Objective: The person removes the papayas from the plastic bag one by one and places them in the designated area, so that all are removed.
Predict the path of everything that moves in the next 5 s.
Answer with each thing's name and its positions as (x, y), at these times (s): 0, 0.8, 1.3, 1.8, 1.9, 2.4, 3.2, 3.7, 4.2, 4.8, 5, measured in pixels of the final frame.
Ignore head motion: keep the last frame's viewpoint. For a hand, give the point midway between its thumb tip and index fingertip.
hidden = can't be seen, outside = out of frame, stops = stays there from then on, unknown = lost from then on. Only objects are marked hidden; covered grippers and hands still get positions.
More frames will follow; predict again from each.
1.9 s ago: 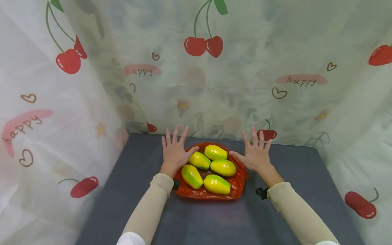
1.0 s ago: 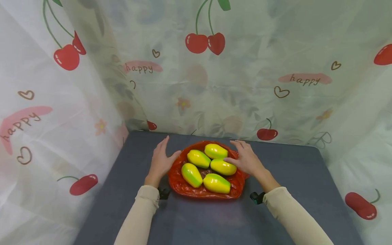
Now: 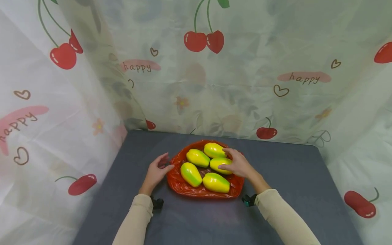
yellow-green papaya: (222, 166) (221, 165) (222, 166) (221, 166) (222, 166) (225, 161) (238, 155) (249, 154) (258, 154) (265, 156) (266, 156)
right hand: (220, 156) (219, 161) (219, 163) (220, 163) (220, 163) (224, 156) (237, 151) (248, 150) (257, 150) (264, 151) (265, 152)

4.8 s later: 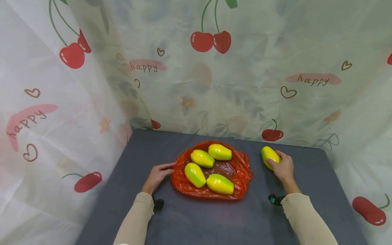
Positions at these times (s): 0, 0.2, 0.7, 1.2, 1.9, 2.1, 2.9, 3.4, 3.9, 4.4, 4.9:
right hand: (270, 153) (270, 154) (269, 153) (268, 151) (265, 147) (261, 146) unknown

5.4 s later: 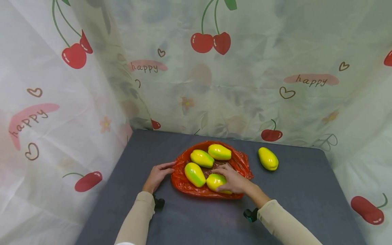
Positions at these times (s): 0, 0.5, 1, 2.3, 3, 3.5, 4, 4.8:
yellow-green papaya: (219, 184) (219, 184) (219, 180) (243, 160) (259, 156) (270, 153) (281, 152) (288, 159)
right hand: (213, 178) (213, 178) (214, 174) (241, 152) (256, 148) (268, 147) (279, 145) (285, 151)

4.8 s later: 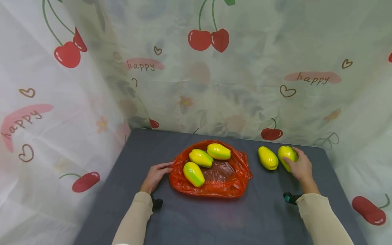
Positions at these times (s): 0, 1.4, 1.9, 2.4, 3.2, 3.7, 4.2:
right hand: (286, 151) (285, 154) (287, 150) (282, 146) (268, 145) (253, 144) unknown

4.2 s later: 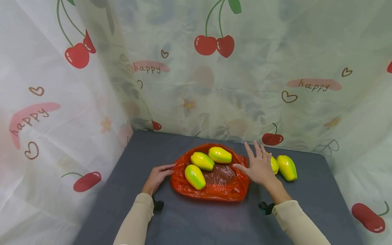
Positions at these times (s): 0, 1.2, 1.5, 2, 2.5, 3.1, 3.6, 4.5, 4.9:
yellow-green papaya: (220, 155) (220, 155) (220, 155) (219, 155) (218, 155) (218, 156) (218, 154) (228, 154) (242, 155)

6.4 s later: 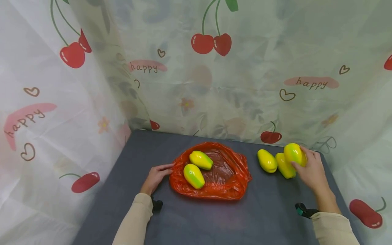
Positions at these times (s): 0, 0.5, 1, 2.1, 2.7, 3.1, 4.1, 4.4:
yellow-green papaya: (295, 156) (307, 164) (307, 174) (305, 176) stops
right hand: (292, 152) (305, 159) (307, 168) (304, 170) (304, 166) (294, 161) (267, 158) (257, 159)

